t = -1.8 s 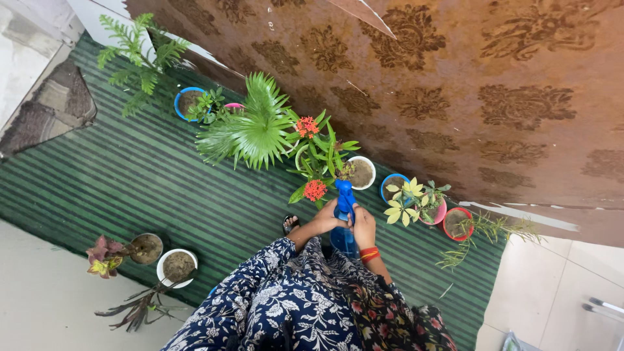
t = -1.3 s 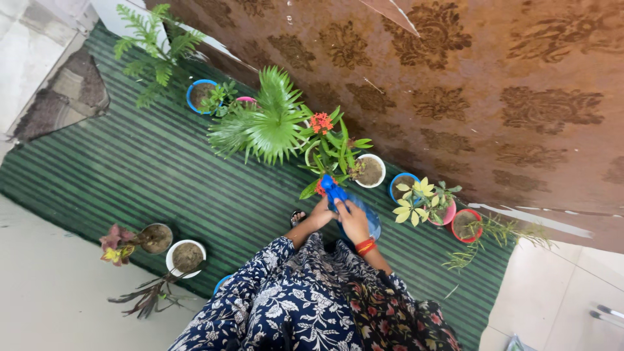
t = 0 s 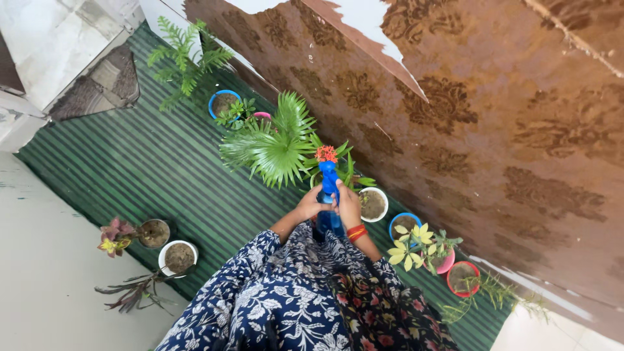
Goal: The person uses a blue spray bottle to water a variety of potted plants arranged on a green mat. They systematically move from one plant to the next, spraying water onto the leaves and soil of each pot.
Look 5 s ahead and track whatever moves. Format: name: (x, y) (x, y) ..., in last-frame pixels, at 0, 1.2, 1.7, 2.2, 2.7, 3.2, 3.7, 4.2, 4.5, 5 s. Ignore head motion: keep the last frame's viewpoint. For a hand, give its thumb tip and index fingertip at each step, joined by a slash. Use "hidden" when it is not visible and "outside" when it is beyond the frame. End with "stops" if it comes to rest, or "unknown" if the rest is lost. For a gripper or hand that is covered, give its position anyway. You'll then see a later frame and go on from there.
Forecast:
blue spray bottle: (330, 200) (275, 171) (241, 164) (238, 161) (234, 159) (210, 155) (192, 146) (166, 116) (157, 100) (163, 98)
left hand: (334, 208)/(334, 192) (281, 180)/(279, 164) (248, 174)/(246, 155) (245, 171)/(247, 150) (241, 168)/(240, 145) (219, 164)/(212, 138) (203, 160)/(199, 135) (173, 129)/(172, 107) (159, 109)/(167, 97) (157, 106)/(169, 93)
right hand: (340, 182)/(333, 197) (280, 151)/(277, 168) (239, 149)/(242, 166) (241, 146)/(241, 160) (237, 139)/(237, 157) (201, 136)/(206, 153) (184, 128)/(183, 144) (171, 100)/(166, 115) (175, 85)/(166, 96) (184, 92)/(168, 98)

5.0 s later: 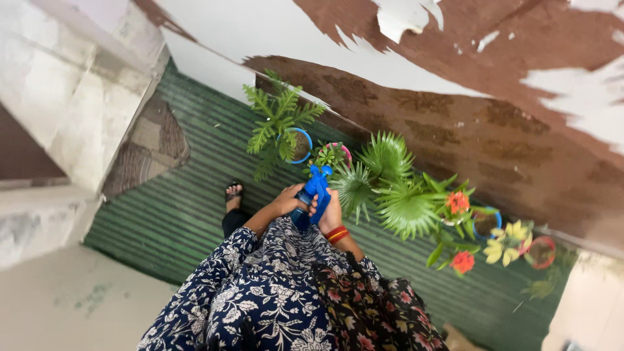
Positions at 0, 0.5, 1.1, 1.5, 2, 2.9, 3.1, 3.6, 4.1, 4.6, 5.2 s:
blue spray bottle: (310, 199) (255, 185) (272, 200) (300, 215) (296, 234) (329, 237) (352, 249) (361, 258) (351, 244) (381, 264) (380, 263)
left hand: (307, 209)/(311, 191) (251, 198)/(261, 183) (263, 210)/(280, 199) (292, 223)/(309, 207) (293, 241)/(306, 229) (313, 258)/(326, 213) (340, 266)/(348, 229) (355, 275)/(362, 238) (347, 259)/(353, 227) (369, 281)/(388, 254) (366, 278)/(384, 243)
right hand: (330, 189)/(317, 199) (273, 182)/(259, 189) (290, 204)/(275, 204) (322, 218)/(303, 218) (320, 228)/(304, 231) (345, 248)/(330, 246) (369, 260)/(355, 259) (386, 257)/(367, 264) (370, 237)/(356, 245) (411, 273)/(394, 267) (400, 264)/(387, 263)

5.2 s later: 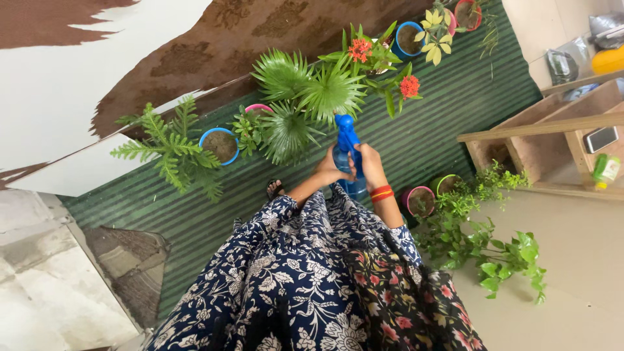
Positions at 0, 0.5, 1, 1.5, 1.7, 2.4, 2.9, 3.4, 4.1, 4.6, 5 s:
blue spray bottle: (349, 158) (350, 146) (399, 108) (429, 100) (434, 98) (450, 92) (453, 78) (477, 60) (488, 51) (482, 52) (477, 49)
left hand: (354, 178)/(341, 141) (355, 169)/(340, 131) (403, 129)/(390, 98) (436, 119)/(425, 94) (440, 117)/(432, 93) (454, 112)/(444, 87) (454, 101)/(435, 63) (479, 77)/(448, 53) (500, 61)/(466, 46) (490, 63)/(461, 48) (489, 59)/(461, 47)
right hand: (358, 144)/(351, 153) (362, 135)/(353, 144) (416, 92)/(405, 103) (443, 78)/(433, 91) (449, 74)/(440, 87) (468, 71)/(456, 85) (479, 54)/(464, 69) (501, 24)/(494, 43) (498, 25)/(495, 39) (495, 26)/(491, 40) (486, 24)/(484, 38)

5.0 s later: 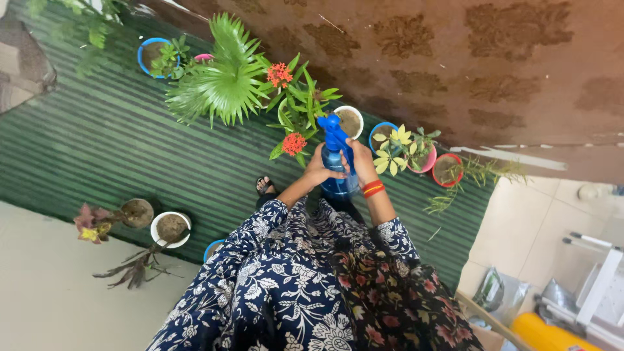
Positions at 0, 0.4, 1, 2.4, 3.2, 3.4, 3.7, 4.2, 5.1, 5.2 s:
blue spray bottle: (336, 157) (364, 144) (385, 143) (410, 170) (403, 173) (400, 180) (405, 180) (462, 187) (461, 199) (462, 199)
left hand: (343, 178)/(335, 146) (376, 155)/(352, 128) (397, 156)/(374, 130) (417, 185)/(394, 154) (408, 191)/(389, 159) (404, 196)/(389, 162) (406, 197)/(392, 164) (463, 205)/(442, 175) (465, 211)/(446, 186) (465, 212)/(448, 186)
right hand: (351, 140)/(343, 152) (371, 124)/(368, 138) (394, 122)/(390, 136) (421, 153)/(417, 165) (416, 162)/(410, 172) (413, 166)/(407, 177) (420, 171)/(412, 179) (481, 178)/(473, 188) (473, 195)/(467, 200) (476, 194)/(468, 199)

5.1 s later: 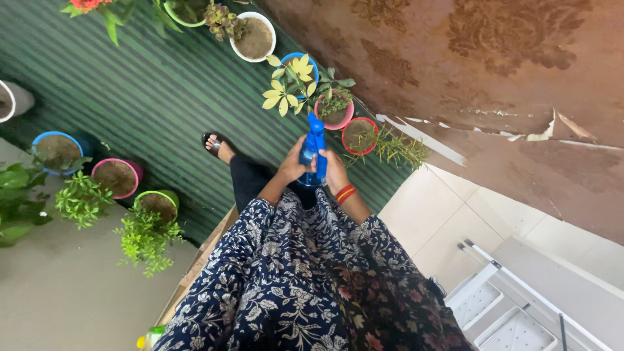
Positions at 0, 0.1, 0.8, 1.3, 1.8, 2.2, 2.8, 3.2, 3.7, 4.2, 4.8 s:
blue spray bottle: (313, 153) (316, 154) (309, 158) (313, 155) (323, 162) (308, 153) (345, 169) (342, 164) (345, 160) (335, 167) (345, 162)
left hand: (316, 170)/(306, 134) (316, 171)/(310, 136) (311, 177)/(302, 142) (312, 172)/(305, 138) (322, 180)/(316, 145) (311, 168)/(298, 135) (344, 181)/(344, 151) (341, 179)/(339, 150) (343, 174)/(342, 144) (334, 180)/(332, 151) (339, 179)/(341, 151)
right hand: (322, 150)/(316, 155) (327, 151)/(319, 154) (318, 158)/(311, 162) (326, 152)/(317, 157) (338, 157)/(327, 163) (319, 142)/(311, 151) (368, 157)/(356, 162) (365, 157)/(353, 161) (367, 153)/(356, 157) (356, 153)/(344, 160) (370, 159)/(355, 163)

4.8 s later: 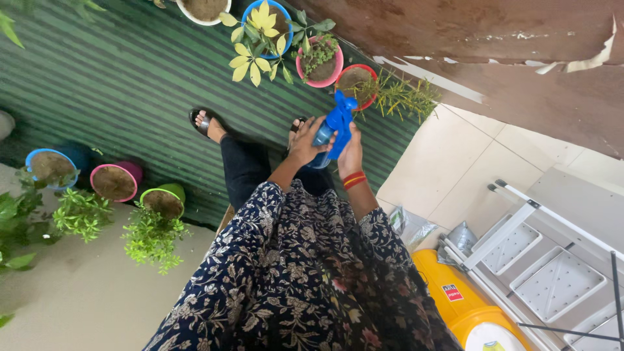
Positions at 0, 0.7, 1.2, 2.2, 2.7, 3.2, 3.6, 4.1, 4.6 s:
blue spray bottle: (330, 132) (350, 154) (351, 147) (340, 132) (265, 116) (189, 64) (183, 55) (122, 36) (32, 13)
left hand: (328, 151)/(325, 117) (351, 167)/(357, 138) (349, 161)/(354, 131) outside/(226, 331) outside (138, 109)/(108, 49) (197, 99)/(166, 35) (145, 71)/(110, 12) (89, 50)/(18, 2)
right hand: (356, 124)/(339, 132) (386, 153)/(368, 155) (383, 143)/(366, 145) (382, 120)/(360, 127) (307, 102)/(286, 111) (217, 44)/(205, 61) (199, 37)/(187, 52) (130, 13)/(123, 32) outside/(35, 15)

